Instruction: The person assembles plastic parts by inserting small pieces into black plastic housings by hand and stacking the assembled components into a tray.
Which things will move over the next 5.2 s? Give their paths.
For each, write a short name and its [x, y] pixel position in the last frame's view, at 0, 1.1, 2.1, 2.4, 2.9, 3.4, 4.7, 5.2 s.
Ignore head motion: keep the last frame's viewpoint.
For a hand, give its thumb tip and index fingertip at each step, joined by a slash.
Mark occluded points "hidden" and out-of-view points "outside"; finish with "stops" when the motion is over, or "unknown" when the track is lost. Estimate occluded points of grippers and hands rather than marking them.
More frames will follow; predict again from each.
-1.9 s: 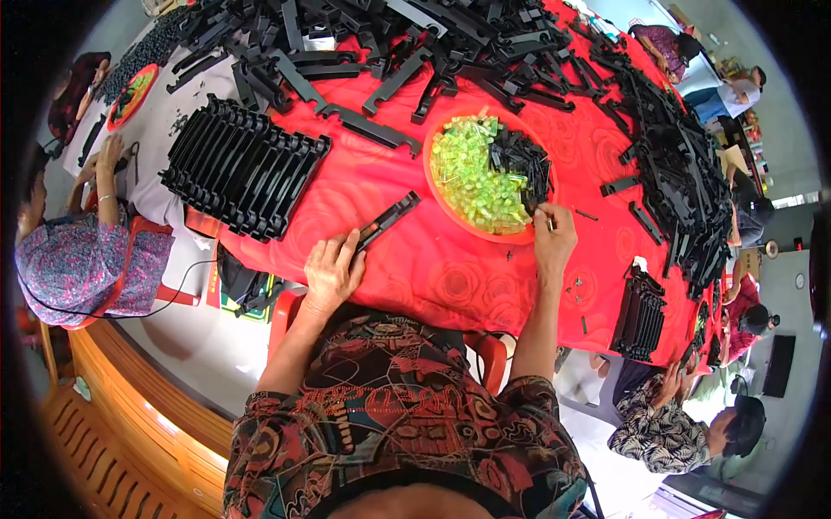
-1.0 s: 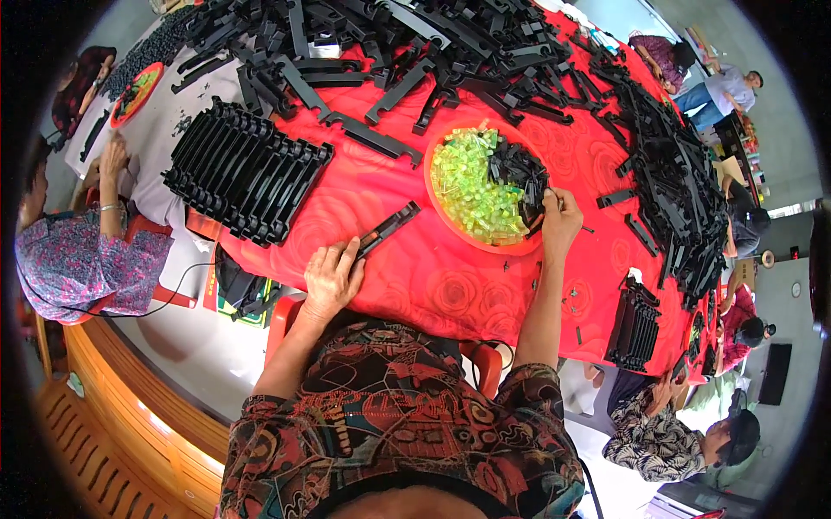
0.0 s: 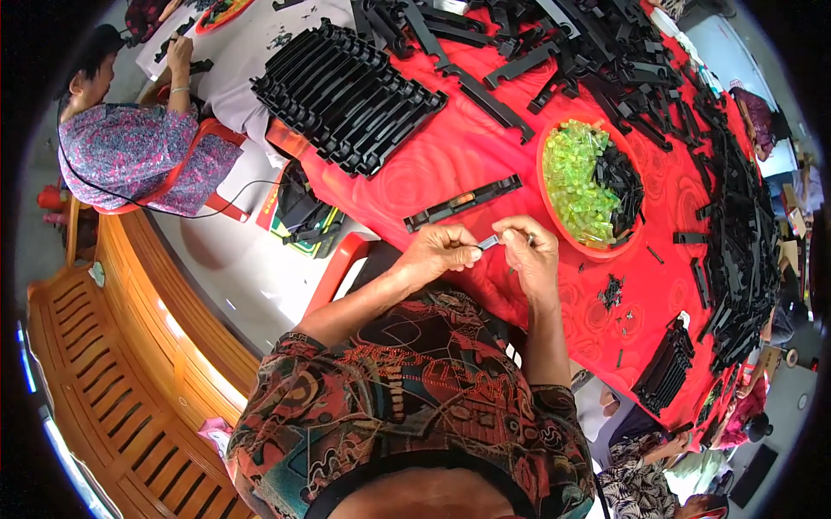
long black plastic housing: [464, 204] [468, 203] [470, 202] [470, 203] [471, 203] [473, 200] [483, 196] [483, 196]
small black plastic clip: [488, 243] [467, 203] [464, 202] [465, 203] [470, 202] [472, 199] [486, 194] [484, 193]
thin metal hand tool: [530, 239] [505, 204] [491, 201] [490, 201] hidden hidden [498, 198] [494, 193]
left hand: [480, 253]/[478, 258] [436, 232]/[440, 214] [440, 227]/[453, 205] [442, 228]/[455, 205] [438, 231]/[458, 202] [442, 229]/[464, 202] [452, 224]/[470, 197] [452, 224]/[471, 198]
right hand: [501, 236]/[497, 230] [480, 194]/[482, 197] [475, 192]/[483, 199] [473, 196]/[484, 199] [470, 200]/[485, 195] [471, 198]/[488, 191] [541, 164]/[521, 152] [534, 154]/[514, 145]

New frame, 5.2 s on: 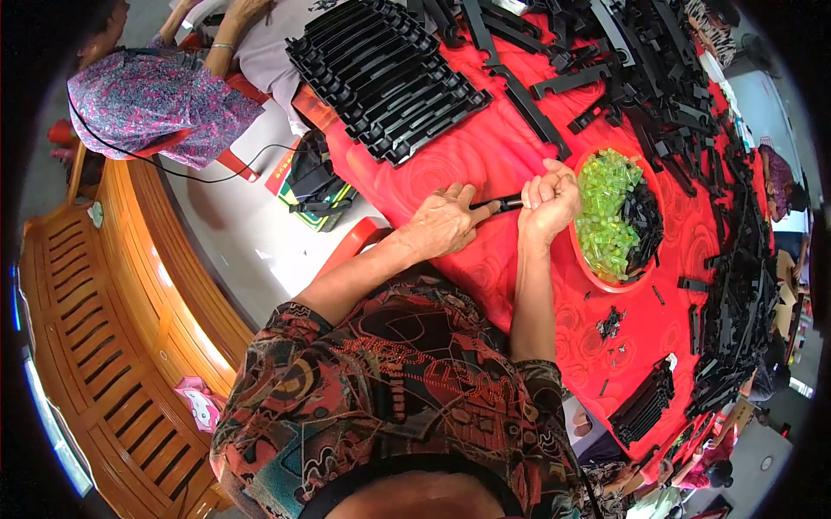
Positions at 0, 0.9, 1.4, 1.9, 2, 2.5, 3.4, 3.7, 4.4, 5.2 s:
long black plastic housing: [505, 204] [503, 207] [499, 207] [488, 205] [493, 199] [393, 105] [406, 97] hidden hidden hidden
long black plastic housing: [532, 110] [532, 110] [532, 110] [532, 110] [532, 110] [532, 110] [532, 110] [532, 110] [532, 86] [499, 195]
thin metal hand tool: [518, 205] [514, 204] [508, 203] [492, 221] [488, 225] [470, 245] [496, 247] [503, 248] [501, 247] [563, 285]
left hand: [470, 227]/[494, 204] [470, 228]/[494, 206] [469, 229]/[493, 203] [474, 224]/[485, 207] [474, 222]/[480, 204] [399, 107]/[397, 92] [417, 105]/[414, 92] [518, 129]/[526, 120] [540, 94]/[544, 91] [484, 205]/[480, 177]
right hand: [566, 175]/[548, 161] [554, 174]/[538, 162] [546, 163]/[527, 159] [562, 209]/[542, 193] [547, 223]/[529, 208] [466, 223]/[468, 222] [447, 220]/[461, 222] [446, 220]/[461, 226] [443, 218]/[458, 223] [559, 260]/[566, 262]

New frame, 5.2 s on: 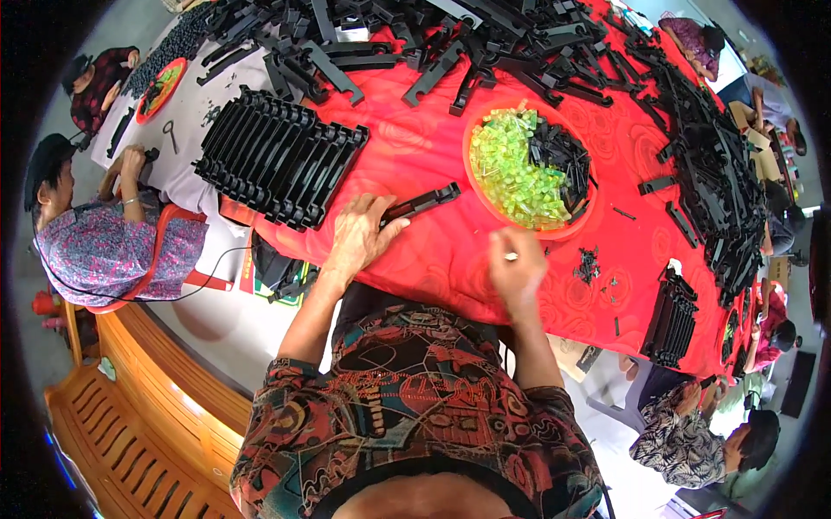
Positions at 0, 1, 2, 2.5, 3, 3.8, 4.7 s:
long black plastic housing: [409, 208] [410, 219] stops
small green level vial: hidden [470, 223] [409, 228] [409, 228] [411, 224] [411, 224] hidden
thin metal hand tool: [510, 256] [509, 228] hidden hidden [453, 235] [413, 224] [394, 229]
left hand: [405, 222]/[391, 200] [393, 245]/[385, 220] [397, 256]/[400, 231] [396, 256]/[399, 231] [397, 255]/[400, 231] [395, 255]/[402, 230] [397, 249]/[397, 238]
right hand: [495, 235]/[502, 234] [486, 212]/[489, 208] [413, 223]/[417, 219] [410, 229]/[414, 223] [440, 215]/[438, 209] [431, 187]/[410, 191] [402, 201]/[386, 202]

